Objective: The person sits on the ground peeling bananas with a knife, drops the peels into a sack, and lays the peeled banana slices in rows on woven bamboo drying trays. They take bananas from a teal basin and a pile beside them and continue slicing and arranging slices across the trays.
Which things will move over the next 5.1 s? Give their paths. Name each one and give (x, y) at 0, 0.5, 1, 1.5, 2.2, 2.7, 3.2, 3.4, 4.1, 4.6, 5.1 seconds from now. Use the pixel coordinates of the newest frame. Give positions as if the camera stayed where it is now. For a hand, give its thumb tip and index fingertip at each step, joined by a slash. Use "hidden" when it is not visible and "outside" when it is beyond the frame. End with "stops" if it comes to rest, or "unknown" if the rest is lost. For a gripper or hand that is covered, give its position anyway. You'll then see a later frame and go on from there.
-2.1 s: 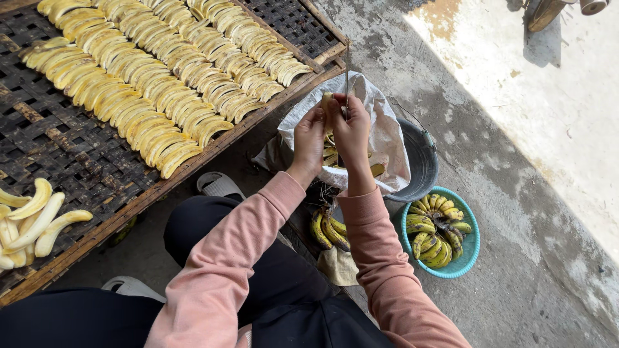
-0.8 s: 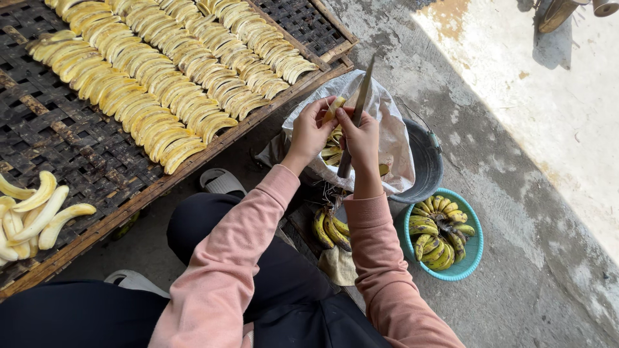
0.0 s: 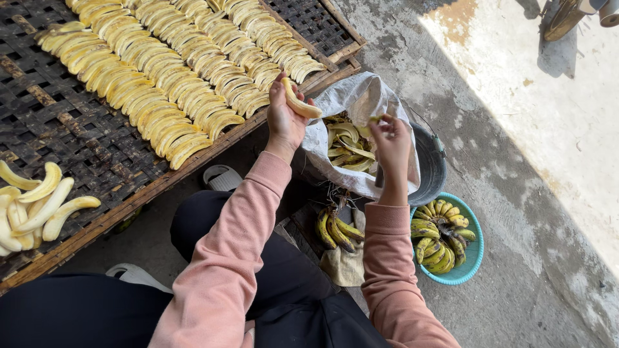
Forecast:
kitchen knife with dark handle: (379, 159) (301, 139) (297, 132) (335, 145) (380, 160) (453, 229) (426, 223) (400, 205) (378, 151) (372, 134) (358, 105)
small banana: (298, 103) (293, 107) (292, 114) (285, 126) outside stops
small banana: hidden hidden hidden hidden hidden hidden (338, 206) (332, 201) (345, 121) (328, 104) (335, 114)
left hand: (285, 86)/(286, 78) (271, 82)/(289, 74) (276, 88)/(287, 91) (271, 97)/(287, 96) (38, 142)/outside (338, 233)/(341, 233) (339, 214)/(339, 201) (342, 185)/(340, 185) (361, 147)/(371, 132) (325, 99)/(332, 81) (331, 110)/(336, 101)
right hand: (373, 123)/(383, 113) (312, 154)/(309, 124) (307, 145)/(304, 117) (295, 135)/(291, 108) (378, 173)/(400, 144) (442, 244)/(481, 231) (420, 237)/(448, 223) (398, 221)/(419, 201) (378, 163)/(381, 144) (373, 125)/(366, 133) (342, 107)/(344, 107)

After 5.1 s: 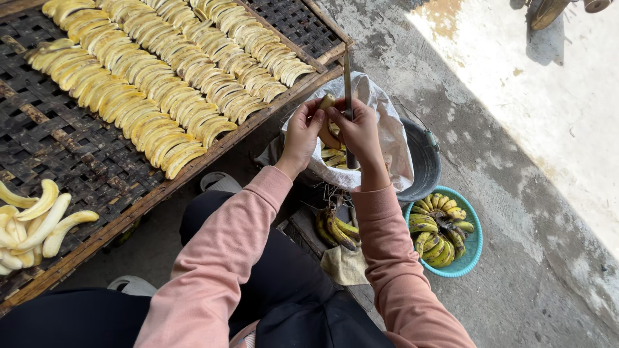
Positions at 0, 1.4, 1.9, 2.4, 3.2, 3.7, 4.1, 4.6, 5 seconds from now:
kitchen knife with dark handle: (348, 104) hidden (331, 107) (343, 109) (385, 118) (332, 126) (284, 134) (280, 130) (261, 123)
small banana: (326, 114) (301, 100) (309, 109) (314, 97) (306, 105) (278, 96) (277, 100) (274, 107) (272, 120)
left hand: (322, 110)/(327, 101) (286, 84)/(294, 76) (303, 93)/(308, 84) (330, 114)/(325, 97) (297, 99)/(302, 97) (260, 77)/(269, 64) (253, 75)/(269, 65) (251, 79)/(266, 77) (260, 97)/(267, 97)
right hand: (333, 107)/(334, 107) (347, 123)/(358, 104) (316, 124)/(319, 112) (333, 117)/(333, 112) (369, 120)/(370, 118) (337, 144)/(334, 121) (295, 154)/(293, 121) (291, 146)/(287, 118) (280, 138)/(276, 110)

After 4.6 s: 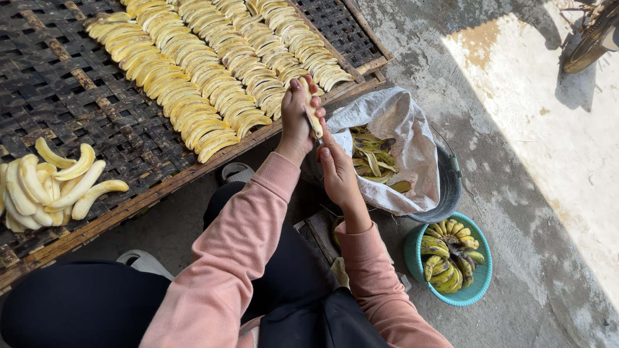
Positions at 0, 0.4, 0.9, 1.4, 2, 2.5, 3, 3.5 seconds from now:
kitchen knife with dark handle: (314, 132) (297, 123) (275, 111) (338, 153) (446, 249) (443, 267) (421, 243) (421, 190)
small banana: (310, 109) (306, 121) (269, 122) (16, 150) hidden hidden hidden hidden
small banana with dark tip: hidden hidden hidden hidden hidden hidden (360, 212) (390, 165)
left hand: (294, 79)/(309, 79) (298, 98)/(306, 98) (262, 100)/(272, 96) (12, 143)/outside (354, 212)/(359, 210) (349, 236)/(356, 232) (370, 222)/(366, 217) (387, 169)/(400, 156)
right hand: (322, 150)/(323, 122) (313, 140)/(314, 112) (283, 130)/(281, 94) (338, 167)/(353, 134) (438, 266)/(457, 257) (434, 282)/(453, 275) (413, 258)/(430, 247) (426, 201)/(434, 175)

